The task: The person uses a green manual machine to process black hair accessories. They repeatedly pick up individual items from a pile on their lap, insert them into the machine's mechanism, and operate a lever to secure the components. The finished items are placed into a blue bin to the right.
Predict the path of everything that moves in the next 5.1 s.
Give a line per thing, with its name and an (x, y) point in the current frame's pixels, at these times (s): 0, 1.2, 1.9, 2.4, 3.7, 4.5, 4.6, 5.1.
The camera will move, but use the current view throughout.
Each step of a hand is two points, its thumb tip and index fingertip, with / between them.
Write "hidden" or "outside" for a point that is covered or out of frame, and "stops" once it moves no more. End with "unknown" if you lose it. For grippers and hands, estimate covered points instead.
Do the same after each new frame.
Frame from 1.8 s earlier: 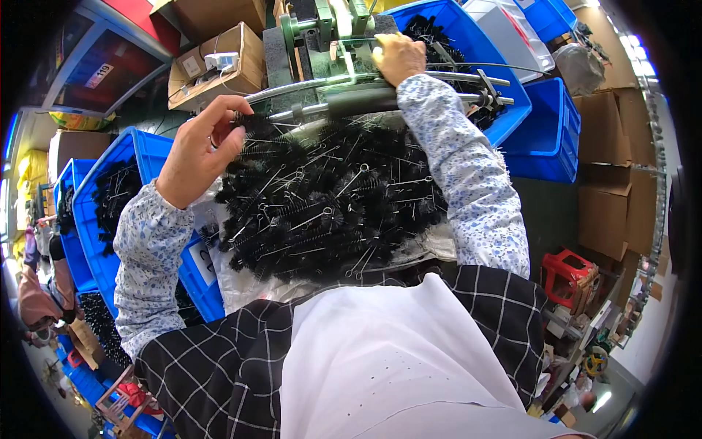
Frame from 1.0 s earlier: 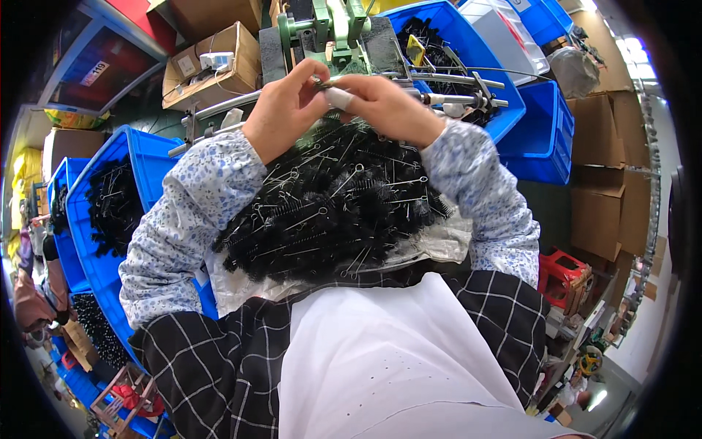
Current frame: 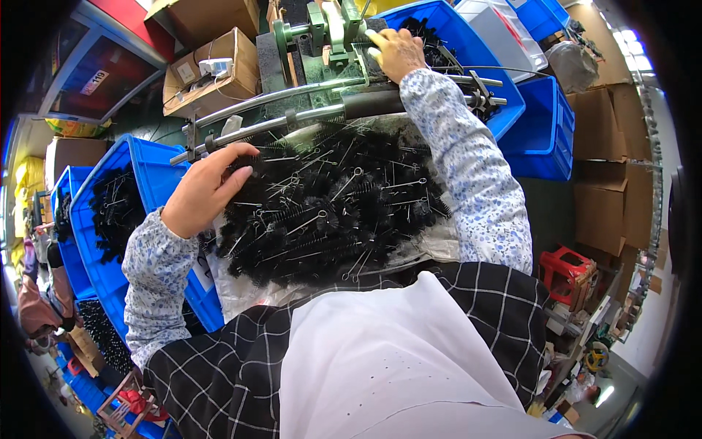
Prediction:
black bristle wire brushes: (371, 35) (404, 29) hidden hidden hidden hidden hidden hidden
black bristle wire brushes: (261, 162) (298, 132) (369, 46) (365, 40) hidden hidden hidden hidden
black bristle wire brushes: hidden hidden hidden (235, 211) (334, 112) (374, 48) (371, 46) (370, 44)
left hand: (246, 175)/(251, 153) (278, 142)/(277, 120) (229, 203)/(221, 196) (228, 221)/(225, 205) (317, 124)/(315, 107) (274, 232)/(275, 205) (273, 244)/(278, 217) (273, 252)/(284, 219)
right hand: (379, 48)/(374, 37) (417, 34)/(411, 29) (380, 48)/(373, 42) (371, 47)/(366, 36) (453, 31)/(453, 21) (386, 51)/(379, 45) (382, 48)/(375, 42) (384, 47)/(372, 43)

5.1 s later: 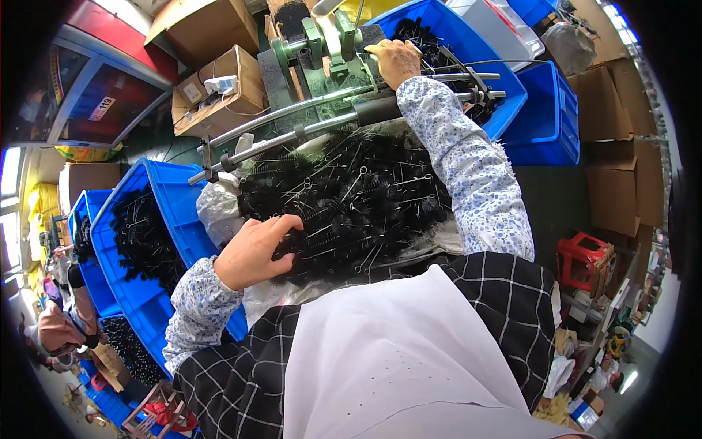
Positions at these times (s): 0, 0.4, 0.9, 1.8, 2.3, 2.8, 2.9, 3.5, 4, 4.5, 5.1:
black bristle wire brushes: (365, 52) (360, 49) (359, 53) (393, 41) hidden hidden hidden hidden hidden hidden hidden
black bristle wire brushes: (304, 238) (302, 236) (265, 228) (302, 186) (311, 126) (364, 56) (361, 57) (360, 57) (360, 53) (333, 59) (398, 41)
black bristle wire brushes: hidden hidden hidden hidden hidden (299, 219) (293, 222) (279, 223) (272, 216) (275, 196) (321, 174)
sliding machine lever with black grip: (384, 110) (385, 109) (369, 114) (381, 113) (381, 113) (380, 110) (377, 111) (375, 111) (374, 110) (331, 122) (383, 109)
left hand: (293, 258)/(301, 226) (278, 250)/(282, 213) (254, 243)/(250, 214) (285, 199)/(280, 177) (300, 167)/(293, 137) (284, 237)/(290, 219) (280, 237)/(286, 217) (271, 237)/(269, 212) (265, 230)/(262, 204) (265, 213)/(262, 185) (286, 185)/(288, 166)
right hand: (379, 54)/(367, 50) (372, 54)/(361, 46) (373, 64)/(374, 51) (406, 38)/(406, 36) (331, 114)/(324, 109) (380, 55)/(369, 49) (378, 55)/(368, 49) (377, 56)/(365, 49) (377, 60)/(376, 43) (347, 68)/(348, 59) (407, 39)/(402, 37)

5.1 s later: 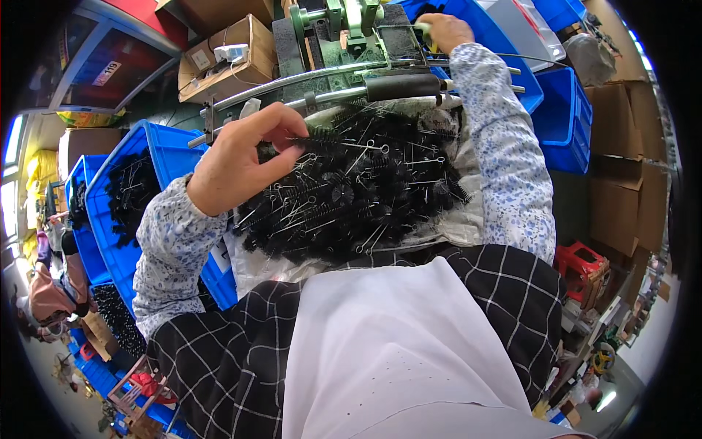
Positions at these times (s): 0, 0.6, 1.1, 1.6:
black bristle wire brushes: (331, 145) (320, 122) (380, 30) (378, 29)
left hand: (293, 153)/(296, 133) (306, 132)/(302, 116) (302, 210)/(304, 188) (278, 193)/(287, 177)
right hand: (432, 21)/(426, 19) (334, 121)/(324, 110) (393, 32)/(385, 25) (392, 30)/(383, 25)

